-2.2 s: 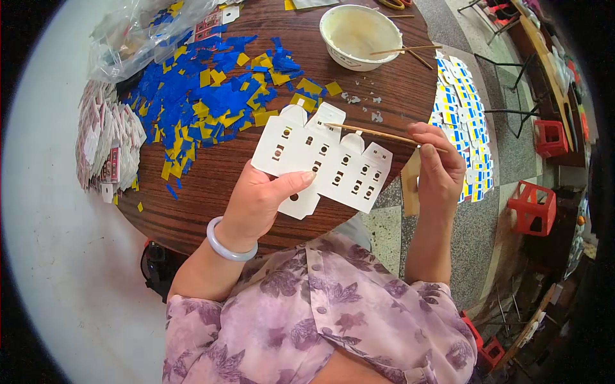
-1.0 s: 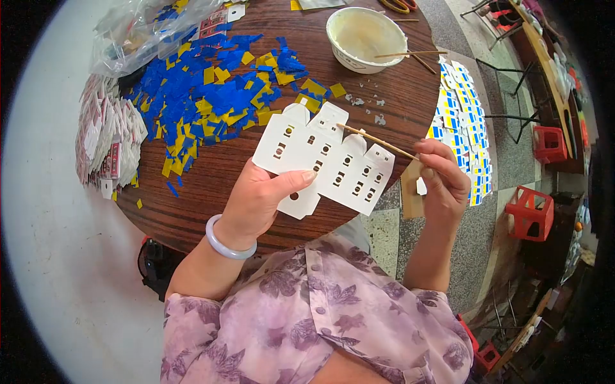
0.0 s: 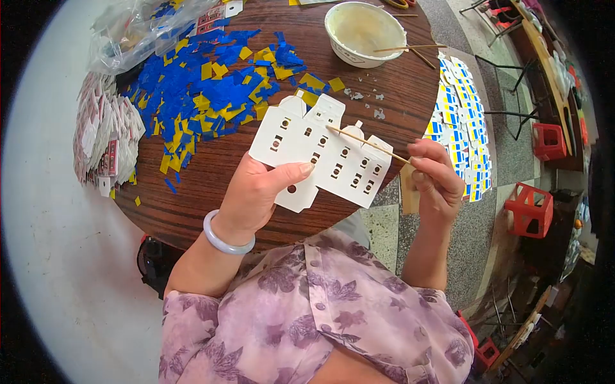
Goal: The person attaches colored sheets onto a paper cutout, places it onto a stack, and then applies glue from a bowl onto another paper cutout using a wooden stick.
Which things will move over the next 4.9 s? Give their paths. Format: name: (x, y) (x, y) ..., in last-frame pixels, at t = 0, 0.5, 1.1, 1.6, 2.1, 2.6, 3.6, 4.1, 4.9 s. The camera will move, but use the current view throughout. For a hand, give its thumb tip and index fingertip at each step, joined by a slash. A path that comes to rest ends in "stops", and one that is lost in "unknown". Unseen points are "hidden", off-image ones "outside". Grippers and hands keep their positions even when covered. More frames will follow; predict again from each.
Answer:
white house-shaped paper cutout: (318, 153) (317, 153) (316, 153) (317, 147) (312, 170) (321, 198) (321, 197) (315, 192) (316, 186)
thin wooden stick: (377, 148) (372, 144) (373, 147) (417, 150) (405, 168) (373, 187) (384, 181) (357, 187) (354, 203)
left hand: (307, 164)/(309, 140) (306, 164)/(307, 141) (306, 164)/(307, 139) (305, 155)/(309, 128) (295, 187)/(304, 160) (305, 218)/(319, 201) (305, 212)/(318, 193) (299, 206)/(312, 187) (302, 206)/(309, 177)
right hand: (412, 175)/(414, 164) (405, 175)/(407, 161) (406, 177)/(408, 164) (447, 178)/(443, 165) (437, 187)/(434, 177) (408, 207)/(407, 197) (409, 202)/(409, 191) (379, 221)/(386, 215) (376, 241)/(378, 241)

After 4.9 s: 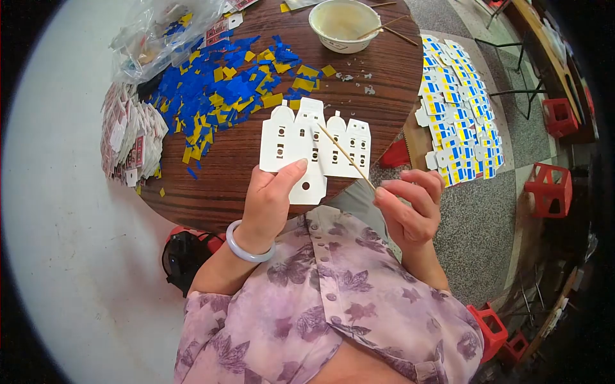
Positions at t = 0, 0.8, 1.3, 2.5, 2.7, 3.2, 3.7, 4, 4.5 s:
white house-shaped paper cutout: (314, 149) (309, 143) (279, 131) (277, 139) (281, 138) (280, 138) (282, 139) (285, 139) (287, 140)
thin wooden stick: (350, 160) (412, 151) (404, 81) (348, 130) (344, 136) (342, 136) (351, 140) (355, 135) (355, 136)
left hand: (303, 166)/(308, 143) (294, 160)/(296, 136) (244, 145)/(272, 128) (268, 163)/(269, 140) (274, 163)/(275, 140) (274, 162)/(275, 139) (276, 164)/(277, 139) stops
right hand: (377, 198)/(376, 193) (443, 171)/(438, 159) (441, 118)/(445, 106) (386, 162)/(386, 145) (374, 167)/(378, 151) (370, 167)/(372, 153) (379, 172)/(383, 158) stops

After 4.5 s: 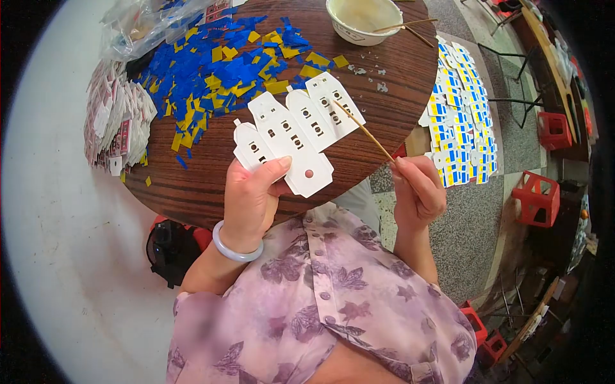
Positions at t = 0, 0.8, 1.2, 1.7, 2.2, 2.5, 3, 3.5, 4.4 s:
white house-shaped paper cutout: (295, 132) (299, 134) (299, 134) (302, 134) (305, 135) (305, 135) (306, 134) (308, 133) (310, 130)
thin wooden stick: (368, 134) (359, 132) (364, 130) (363, 130) (366, 134) (365, 138) (378, 136) (391, 139) (397, 142)
left hand: (286, 160)/(287, 133) (289, 160)/(291, 133) (290, 159)/(292, 131) (290, 156)/(293, 133) (291, 156)/(293, 132) (293, 154)/(295, 131) stops
right hand: (391, 172)/(397, 160) (379, 172)/(382, 164) (386, 168)/(391, 160) (388, 168)/(393, 158) (387, 174)/(391, 165) (387, 178)/(390, 169) (397, 175)/(403, 166) (412, 176)/(420, 166) (420, 178)/(427, 165)

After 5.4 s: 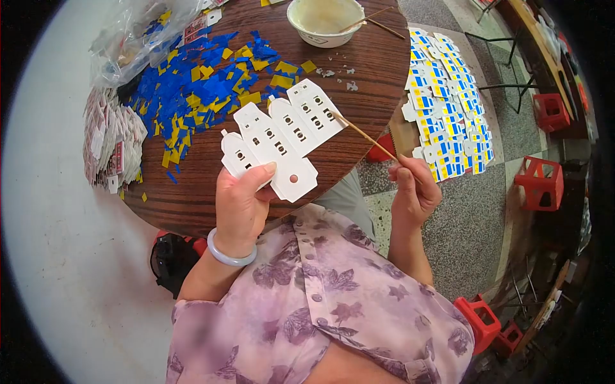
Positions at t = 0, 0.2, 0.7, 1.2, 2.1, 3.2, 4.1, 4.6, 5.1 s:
white house-shaped paper cutout: (281, 140) (281, 141) (268, 130) (268, 129) (269, 120) (270, 118) (261, 118) (266, 118) (264, 113)
thin wooden stick: (370, 140) (371, 139) (385, 101) (384, 24) outside stops
thin wooden stick with glue-coated tip: (366, 19) (366, 19) (366, 19) (366, 19) (366, 19) (380, 10) (382, 24) (399, 28) (390, 21)
left hand: (269, 164)/(270, 140) (270, 165)/(271, 140) (255, 156)/(255, 128) (261, 161)/(256, 132) (261, 150)/(256, 122) (261, 148)/(258, 120) (251, 148)/(248, 120) (257, 147)/(251, 119) (254, 142)/(250, 116)
right hand: (397, 169)/(401, 157) (396, 168)/(400, 156) (427, 141)/(428, 129) (402, 24)/(402, 21) outside (389, 10)/(384, 4) (418, 25)/(409, 20) (441, 29)/(432, 22) (425, 16)/(415, 13)

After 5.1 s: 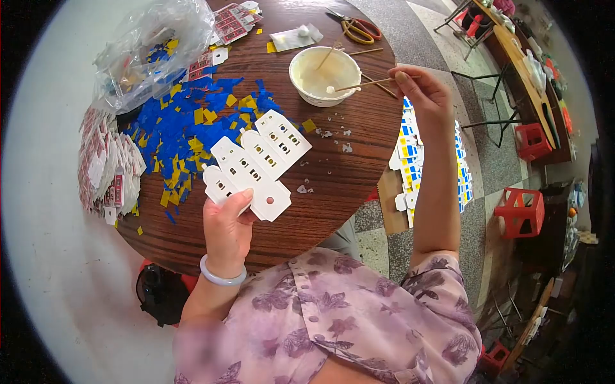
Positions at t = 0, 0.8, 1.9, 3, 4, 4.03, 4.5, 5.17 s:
white house-shaped paper cutout: (256, 165) (258, 165) (289, 187) (296, 189) (305, 189) stops
thin wooden stick with glue-coated tip: (367, 84) (370, 91) (375, 167) (378, 182) (388, 183) (388, 183) (367, 191) (375, 191)
left hand: (247, 190)/(244, 166) (249, 190)/(247, 165) (280, 212)/(278, 186) (287, 213)/(286, 190) (294, 210)/(294, 187) (295, 210)/(294, 187) (295, 209)/(295, 185) (300, 211)/(300, 187)
right hand: (399, 76)/(391, 74) (411, 89)/(403, 83) (417, 165)/(404, 160) (418, 182)/(408, 176) (424, 186)/(413, 180) (424, 187)/(413, 181) (407, 200)/(398, 190) (413, 200)/(403, 190)

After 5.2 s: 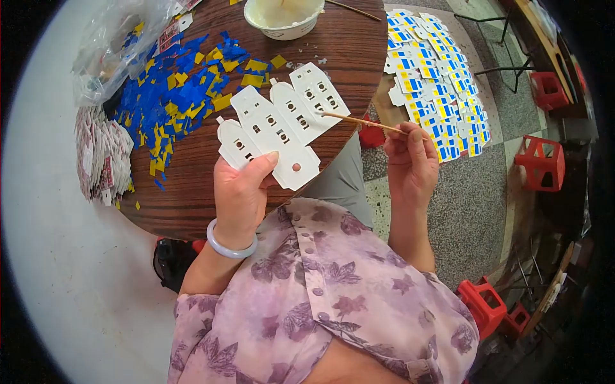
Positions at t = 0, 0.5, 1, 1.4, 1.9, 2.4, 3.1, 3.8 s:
white house-shaped paper cutout: (281, 127) (284, 127) (284, 128) (283, 127) (275, 128) (255, 115) (212, 95) (207, 97)
thin wooden stick with glue-coated tip: (370, 124) (380, 112) (379, 110) (385, 119) (357, 127) (373, 97) outside outside
left hand: (272, 153)/(271, 126) (277, 158)/(274, 128) (275, 154)/(274, 128) (276, 156)/(272, 126) (265, 153)/(266, 127) (248, 145)/(248, 119) (204, 124)/(201, 102) (203, 122)/(204, 102)
right hand: (419, 133)/(405, 121) (425, 128)/(414, 116) (424, 124)/(413, 114) (429, 133)/(417, 123) (404, 138)/(391, 128) (429, 111)/(416, 102) outside outside

